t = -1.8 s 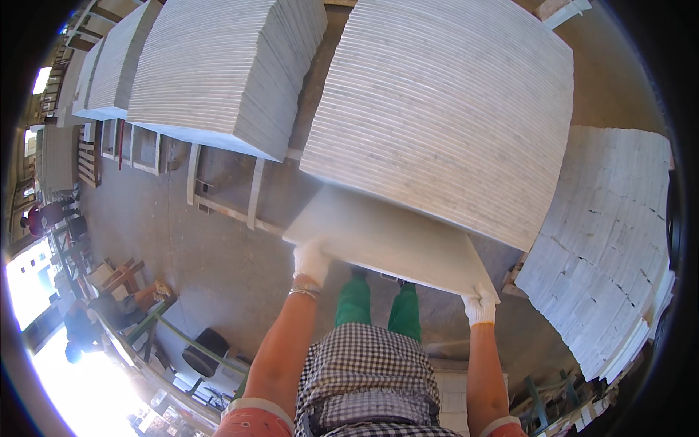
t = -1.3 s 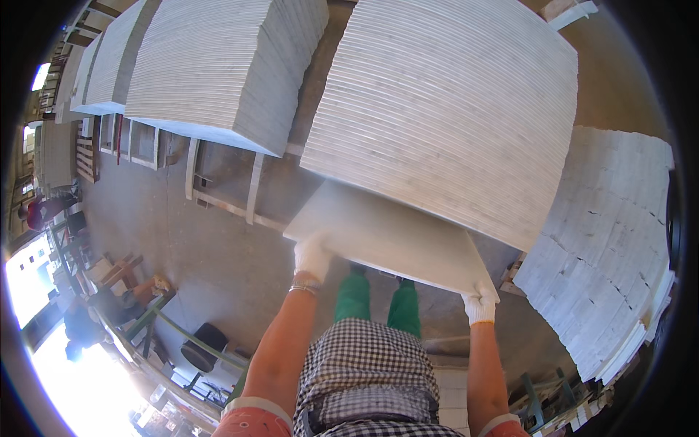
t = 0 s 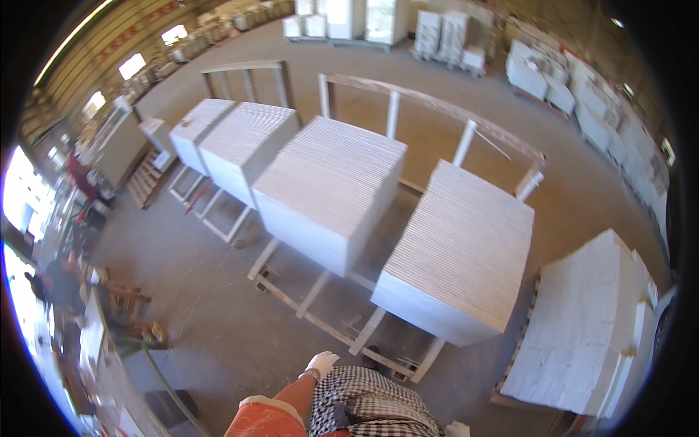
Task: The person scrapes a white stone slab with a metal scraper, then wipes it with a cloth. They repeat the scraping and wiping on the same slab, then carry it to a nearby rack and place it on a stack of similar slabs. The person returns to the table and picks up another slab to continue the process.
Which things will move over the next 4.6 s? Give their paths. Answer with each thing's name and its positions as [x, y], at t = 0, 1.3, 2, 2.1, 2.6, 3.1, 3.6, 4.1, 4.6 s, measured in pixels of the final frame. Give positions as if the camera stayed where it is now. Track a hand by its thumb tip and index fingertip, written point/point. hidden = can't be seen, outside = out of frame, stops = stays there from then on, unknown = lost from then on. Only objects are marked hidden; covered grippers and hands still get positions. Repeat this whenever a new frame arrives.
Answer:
left hand: [332, 367]/[335, 361] [247, 419]/[246, 419] [211, 382]/[211, 383] [206, 376]/[206, 377] [191, 323]/[193, 323] [178, 265]/[180, 260] [185, 236]/[190, 234] [190, 196]/[194, 195] [209, 157]/[207, 162]
right hand: [449, 419]/[449, 421] [350, 392]/[356, 391] [285, 343]/[295, 336] [261, 317]/[271, 312] [278, 307]/[282, 302] [258, 283]/[264, 281] [267, 227]/[268, 230] [275, 197]/[290, 209] [270, 189]/[282, 203]

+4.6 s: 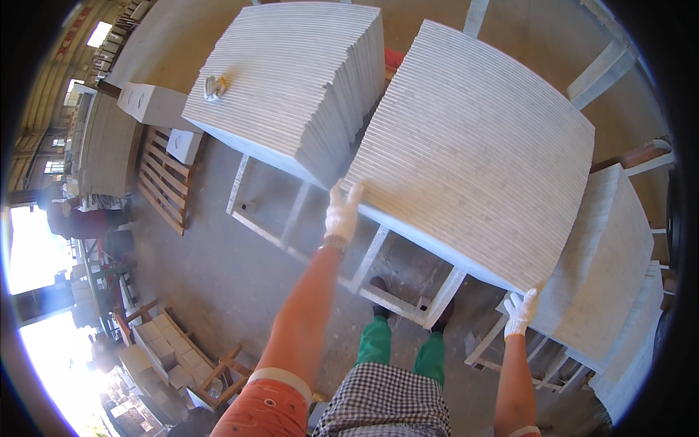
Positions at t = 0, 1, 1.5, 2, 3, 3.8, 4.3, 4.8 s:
white marble slab: [431, 246] [402, 271] [401, 312] outside outside outside outside outside
left hand: [358, 187]/[338, 183] [309, 214]/[330, 213] [295, 260]/[314, 265] [298, 436]/[300, 428] outside outside outside outside
right hand: [536, 289]/[534, 290] [496, 314]/[503, 307] [497, 320]/[500, 313] [521, 332]/[518, 320] outside outside outside outside

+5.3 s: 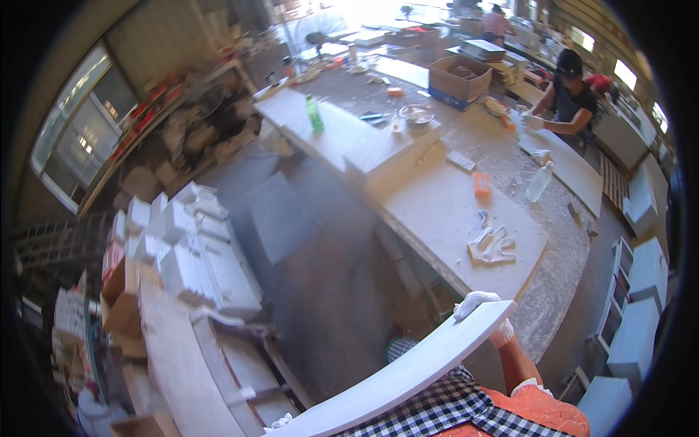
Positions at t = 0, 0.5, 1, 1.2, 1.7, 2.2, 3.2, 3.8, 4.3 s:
white marble slab: [399, 378] [386, 311] [380, 204] [375, 193] [372, 188] [376, 202] [372, 211] [371, 191] [390, 199]
loose white glove used as a wiping cloth: [491, 246] [491, 246] [491, 246] [491, 246] [491, 246] [496, 243] [462, 204] [436, 182] [312, 156]
left hand: [262, 404]/[277, 405] [252, 309]/[265, 314] [291, 181]/[305, 190] [306, 157]/[309, 177] [322, 138]/[311, 159] [313, 145]/[310, 150] [315, 147]/[311, 147] [321, 144]/[322, 151] [327, 140]/[333, 152]
right hand: [459, 320]/[462, 317] [475, 253]/[474, 263] [457, 218]/[461, 228] [457, 217]/[458, 237] [445, 227]/[436, 244] [480, 252]/[498, 240] [448, 230]/[460, 236] [428, 191]/[453, 180] [296, 167]/[309, 151]

